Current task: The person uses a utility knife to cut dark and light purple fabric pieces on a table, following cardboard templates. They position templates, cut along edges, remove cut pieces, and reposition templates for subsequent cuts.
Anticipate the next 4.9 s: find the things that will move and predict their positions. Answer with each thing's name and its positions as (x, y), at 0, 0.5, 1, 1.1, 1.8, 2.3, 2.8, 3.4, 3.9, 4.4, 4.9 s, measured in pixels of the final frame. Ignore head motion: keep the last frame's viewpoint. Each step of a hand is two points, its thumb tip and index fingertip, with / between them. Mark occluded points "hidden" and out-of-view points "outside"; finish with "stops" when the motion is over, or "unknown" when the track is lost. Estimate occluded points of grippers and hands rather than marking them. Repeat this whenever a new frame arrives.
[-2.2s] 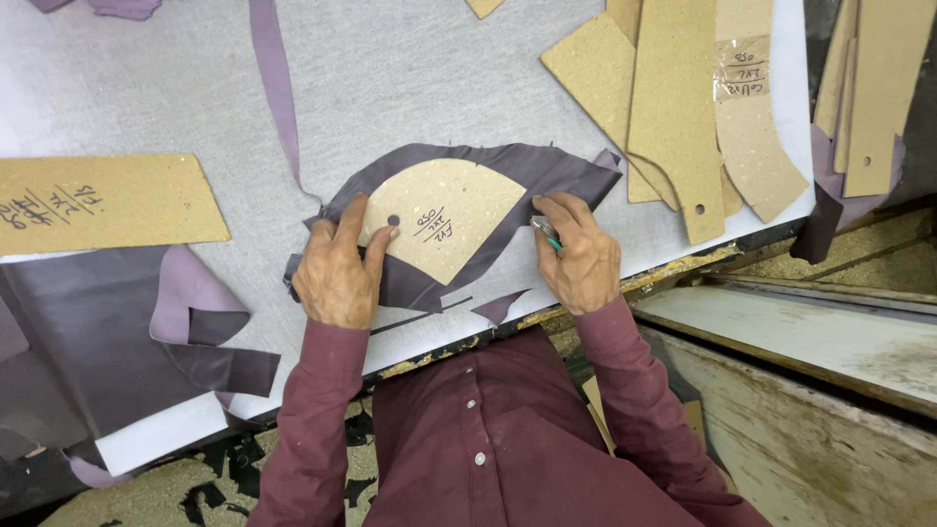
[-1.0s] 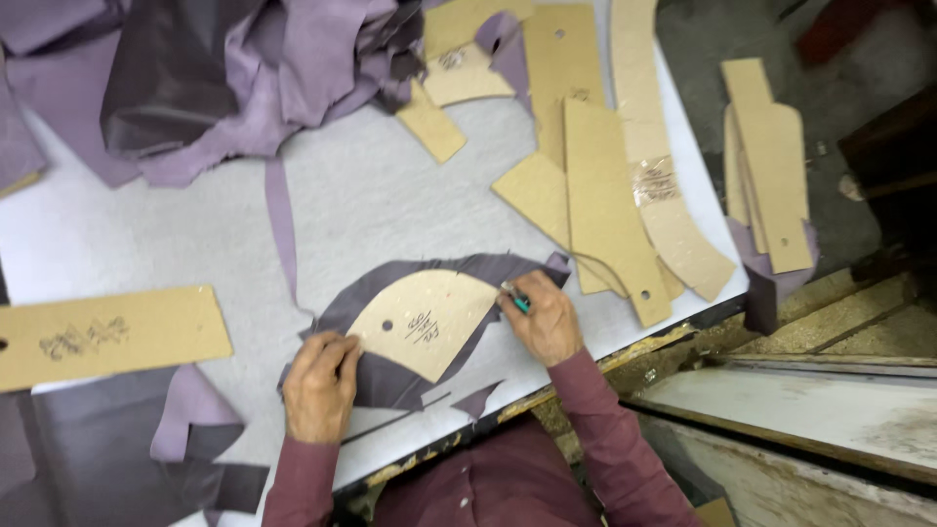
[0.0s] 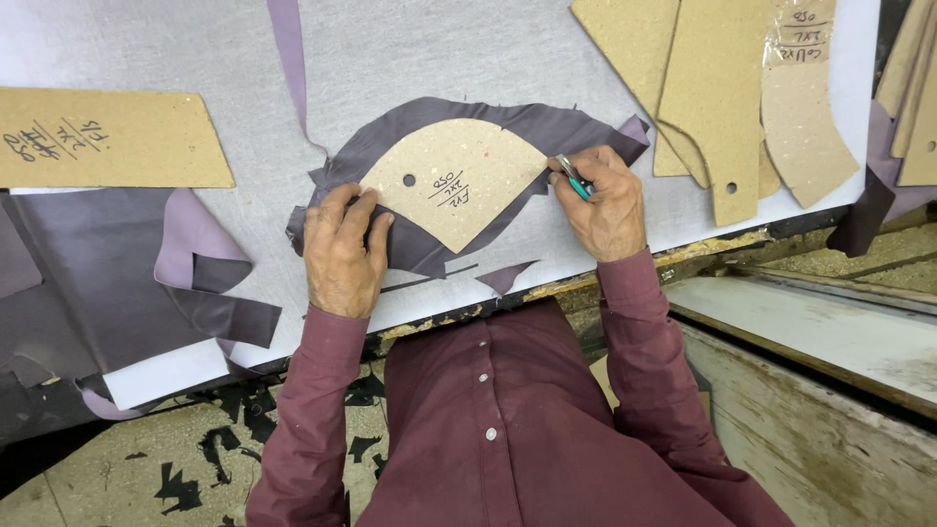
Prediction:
fan-shaped cardboard template: (455, 180) (454, 180) (456, 180) (456, 181) (465, 180) (464, 180) (463, 176) (467, 175) (468, 178) (472, 177) (475, 176)
green utility knife: (574, 180) (584, 178) (584, 196) (581, 195) (581, 189) (577, 173) (607, 186) (580, 192) (564, 169) (572, 154) (577, 153)
left hand: (386, 216)/(371, 191) (389, 267)/(378, 245) (420, 231)/(381, 189) (423, 231)/(382, 188) (442, 225)/(400, 180) (437, 229)/(400, 186) (279, 245)/(246, 222) (416, 220)/(389, 180) (419, 229)/(391, 197) (405, 219)/(397, 204) (324, 230)/(315, 214)
right hand: (556, 178)/(554, 162) (566, 173)/(567, 150) (576, 188)/(572, 161) (577, 189)/(572, 158) (566, 181)/(563, 159) (558, 165)/(563, 156) (585, 180)/(596, 154) (565, 190)/(571, 158) (548, 165)/(553, 135) (552, 153)/(560, 128) (554, 150)/(561, 125)

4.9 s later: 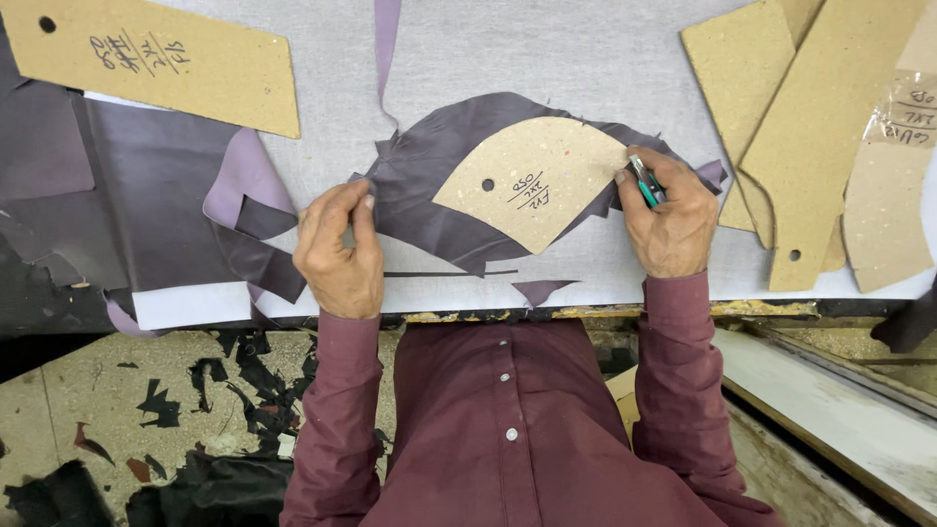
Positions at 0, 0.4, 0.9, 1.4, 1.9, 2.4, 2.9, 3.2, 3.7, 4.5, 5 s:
fan-shaped cardboard template: (533, 180) (533, 187) (519, 193) (521, 195) (529, 216) (493, 248) (528, 194) (533, 182) (533, 185) (534, 179) (538, 174)
green utility knife: (644, 183) (636, 181) (605, 172) (610, 216) (661, 220) (605, 270) (617, 138) (625, 139) (652, 186) (650, 179) (639, 161)
left hand: (374, 201)/(370, 183) (449, 232)/(439, 199) (454, 261)/(435, 232) (485, 273)/(464, 249) (514, 290)/(509, 268) (469, 268)/(463, 244) (472, 255)/(457, 210) (474, 244)/(456, 197) (471, 245)/(456, 207) (464, 241)/(447, 202) (542, 226)/(527, 175)
right hand: (622, 174)/(636, 151) (607, 176)/(629, 148) (578, 175)/(602, 142) (564, 213)/(582, 177) (613, 226)/(603, 213) (573, 271)/(561, 250) (588, 156)/(599, 144) (592, 151)/(605, 139) (633, 175)/(637, 150) (629, 180)/(648, 140) (624, 158)/(627, 140)

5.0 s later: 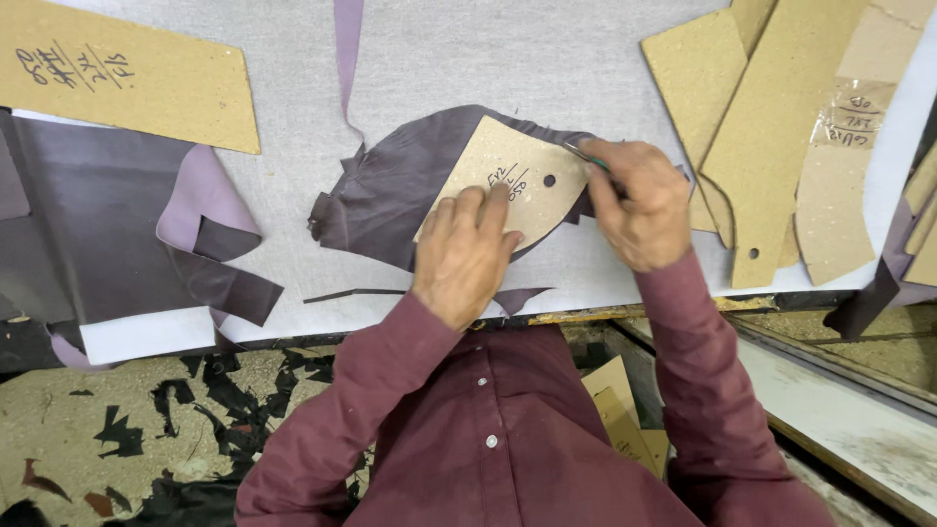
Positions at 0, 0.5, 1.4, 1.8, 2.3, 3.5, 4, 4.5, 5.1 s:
fan-shaped cardboard template: (507, 183) (488, 188) (492, 176) (500, 169) (502, 176) (513, 188) (518, 177) (539, 182) (526, 187)
green utility knife: (603, 168) (515, 124) (638, 282) (632, 262) (534, 160) (569, 21) (591, 246) (603, 246) (618, 247)
left hand: (513, 235)/(496, 185) (531, 231)/(505, 166) (518, 219)/(497, 153) (541, 252)/(503, 177) (575, 279)/(521, 190) (580, 303)/(518, 207) (487, 222)/(511, 180) (490, 204)/(574, 158) (481, 236)/(562, 168)
right hand: (589, 166)/(591, 149) (533, 154)/(514, 120) (627, 272)/(634, 258) (620, 256)/(629, 239) (536, 166)/(519, 148) (511, 114)/(482, 110) (568, 236)/(567, 222) (446, 266)/(434, 248) (543, 276)/(515, 248)

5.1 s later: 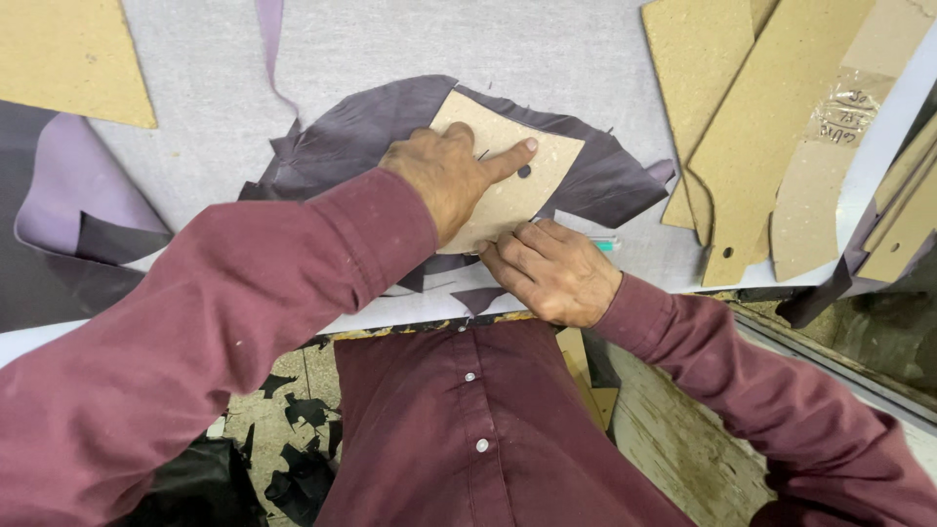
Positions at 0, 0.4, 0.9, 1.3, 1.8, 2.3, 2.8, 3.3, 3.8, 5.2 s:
fan-shaped cardboard template: (495, 168) (475, 177) (471, 166) (467, 164) (768, 91) (718, 144) (719, 112) (376, 169) hidden hidden
green utility knife: (593, 246) (636, 125) (661, 140) (641, 234) (794, 240) (752, 267) (756, 238) (505, 176) (502, 210) (590, 239)
dark purple fabric remnant with long lilac tail: (447, 161) (447, 161) (447, 161) (396, 175) (189, 159) (46, 171) outside outside outside (534, 196)
fan-shaped purple fabric cutout: hidden hidden hidden hidden (474, 145) (474, 145) (477, 146) (275, 174) outside hidden
left hand: (444, 222)/(535, 148) (426, 217)/(523, 156) (453, 198)/(501, 144) (292, 184)/(226, 145) (104, 148)/(80, 149) outside (469, 166)/(443, 150) (253, 97)/(274, 136) outside (361, 260)/(326, 213)
right hand: (511, 272)/(481, 243) (580, 201)/(554, 188) (617, 140)/(627, 97) (497, 227)/(544, 131) (758, 193)/(760, 203) (732, 221)/(738, 208) (733, 194)/(741, 181) (460, 172)/(456, 149) (465, 189)/(477, 155) (538, 234)/(571, 177)

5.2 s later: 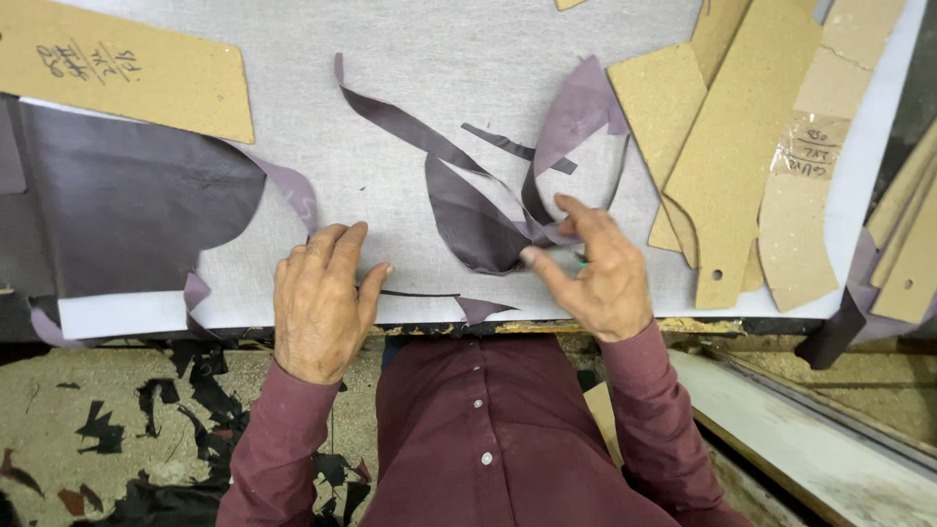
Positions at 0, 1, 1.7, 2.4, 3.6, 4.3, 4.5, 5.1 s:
green utility knife: (580, 256) (457, 302) (627, 203) (573, 307) (536, 284) (508, 328) (508, 331) (504, 361)
dark purple fabric remnant with long lilac tail: (512, 198) (341, 382) hidden hidden hidden hidden hidden hidden
large dark purple fabric piece: (124, 205) (124, 205) (312, 222) (411, 242) (366, 193) (350, 200) (349, 200) (334, 211)
left hand: (381, 269)/(357, 226) (365, 379)/(365, 356) (224, 319)/(199, 292) (290, 199)/(258, 171) (392, 237)/(347, 161) (370, 339)/(339, 267) (335, 348)/(327, 306) (301, 360)/(310, 340)
right hand: (534, 252)/(561, 203) (412, 299)/(435, 255) (579, 200)/(589, 202) (538, 281)/(564, 281) (507, 267)/(527, 251) (485, 311)/(496, 306) (487, 310)/(501, 302) (465, 336)/(469, 329)

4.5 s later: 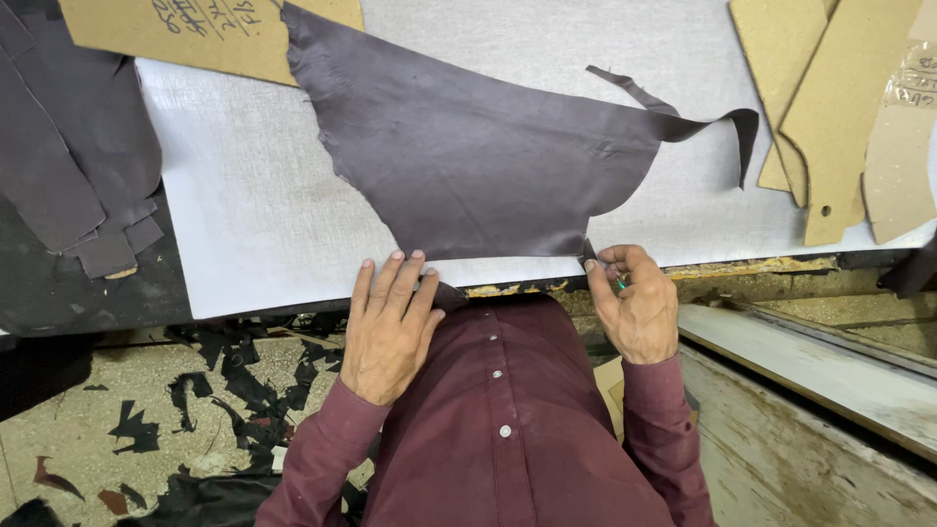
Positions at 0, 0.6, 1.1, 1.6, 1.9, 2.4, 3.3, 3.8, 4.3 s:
green utility knife: (616, 281) (615, 311) (554, 341) (637, 314) (690, 264) (684, 230) (694, 229) (683, 248) (651, 264)
left hand: (441, 312)/(434, 269) (413, 325)/(424, 304) (494, 284)/(475, 227) (681, 236)/(645, 129) (624, 228)/(589, 142) (428, 210)/(351, 161) outside outside outside
right hand: (593, 262)/(604, 254) (573, 290)/(572, 284) (532, 336)/(518, 337) (607, 315)/(598, 309) (659, 260)/(651, 252) (653, 219)/(663, 222) (669, 199)/(683, 222) (670, 215)/(676, 245) (623, 230)/(630, 227)

